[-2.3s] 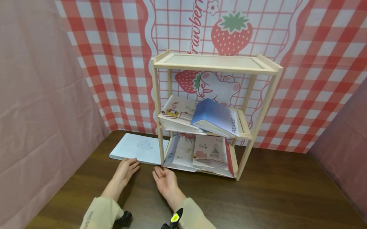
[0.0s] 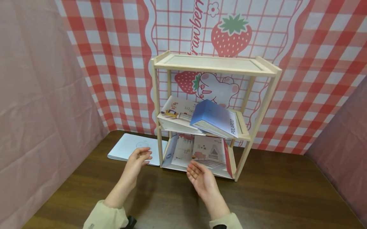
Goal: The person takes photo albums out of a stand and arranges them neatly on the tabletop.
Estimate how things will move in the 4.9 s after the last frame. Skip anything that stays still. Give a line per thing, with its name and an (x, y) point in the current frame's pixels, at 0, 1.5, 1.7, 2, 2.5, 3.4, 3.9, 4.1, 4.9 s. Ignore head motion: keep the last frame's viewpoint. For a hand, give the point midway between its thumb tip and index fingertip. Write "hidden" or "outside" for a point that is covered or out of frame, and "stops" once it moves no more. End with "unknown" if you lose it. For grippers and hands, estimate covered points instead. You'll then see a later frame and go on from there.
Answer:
left hand: (154, 150) (173, 145) (176, 143) (179, 141) (187, 137) (195, 129) (198, 132) (199, 133) (198, 135)
right hand: (198, 162) (233, 146) (236, 143) (239, 141) (240, 139) (237, 137) (238, 136) (240, 137) (242, 137)

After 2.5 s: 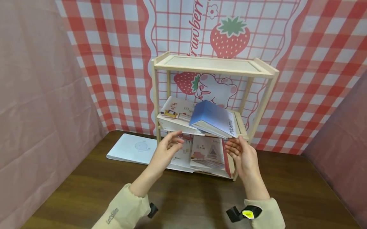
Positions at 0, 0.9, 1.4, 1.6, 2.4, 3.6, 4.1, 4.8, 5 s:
blue gradient Polaroid album: (213, 119) (213, 118) (215, 119) (216, 120) (216, 122) (214, 124) (214, 126) (215, 129) (214, 131)
left hand: (186, 137) (194, 129) (197, 132) (198, 133) (198, 135) (194, 136) (194, 137) (194, 140) (194, 140)
right hand: (239, 139) (235, 137) (236, 135) (238, 136) (240, 137) (238, 143) (236, 146) (233, 151) (231, 152)

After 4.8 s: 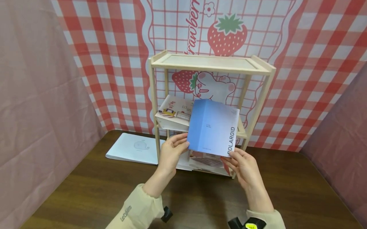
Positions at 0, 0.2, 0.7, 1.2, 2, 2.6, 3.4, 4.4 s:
blue gradient Polaroid album: (213, 127) (212, 130) (212, 131) (210, 136) (207, 140) (205, 145) (200, 150) (195, 154)
left hand: (192, 138) (192, 138) (192, 139) (192, 140) (190, 141) (186, 143) (183, 147) (180, 152)
right hand: (231, 148) (230, 150) (229, 152) (226, 154) (223, 159) (221, 161) (215, 164) (212, 168)

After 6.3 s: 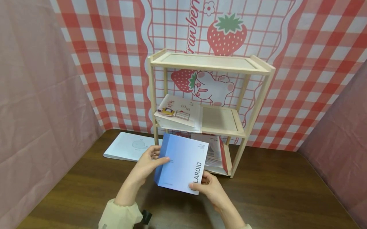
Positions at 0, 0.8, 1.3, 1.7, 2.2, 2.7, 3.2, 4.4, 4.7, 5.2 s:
blue gradient Polaroid album: (182, 163) (177, 166) (170, 171) (165, 175) (159, 175) (151, 176) (146, 177) (137, 176) (136, 177) (129, 177)
left hand: (170, 152) (168, 153) (162, 157) (157, 160) (153, 160) (144, 162) (140, 164) (129, 162) (128, 162) (121, 164)
right hand: (194, 178) (190, 179) (184, 182) (180, 184) (175, 183) (166, 183) (160, 184) (150, 184) (150, 185) (144, 185)

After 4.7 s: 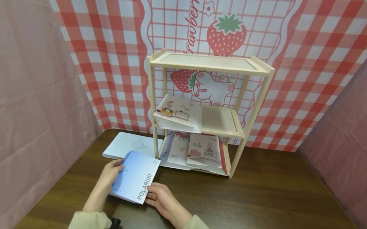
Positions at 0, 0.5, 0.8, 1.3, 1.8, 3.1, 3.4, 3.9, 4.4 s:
blue gradient Polaroid album: (135, 177) (128, 176) (125, 178) (122, 179) (119, 179) (116, 176) (116, 174) (116, 173) (108, 175)
left hand: (127, 162) (120, 164) (117, 164) (115, 166) (112, 167) (109, 167) (110, 164) (109, 159) (113, 155)
right hand: (149, 185) (143, 185) (140, 187) (138, 189) (137, 187) (138, 182) (138, 180) (146, 175) (162, 166)

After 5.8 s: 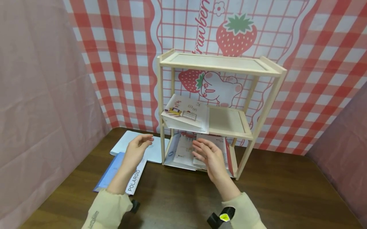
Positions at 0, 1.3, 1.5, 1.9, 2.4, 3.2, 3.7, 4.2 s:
white album with yellow armchair illustration: (186, 113) (186, 113) (186, 113) (186, 116) (187, 118) (187, 119) (186, 123) (187, 126)
left hand: (155, 138) (171, 127) (170, 127) (168, 130) (169, 126) (168, 118) (166, 125) (165, 131)
right hand: (202, 141) (210, 135) (209, 135) (209, 139) (212, 137) (209, 136) (208, 141) (207, 146)

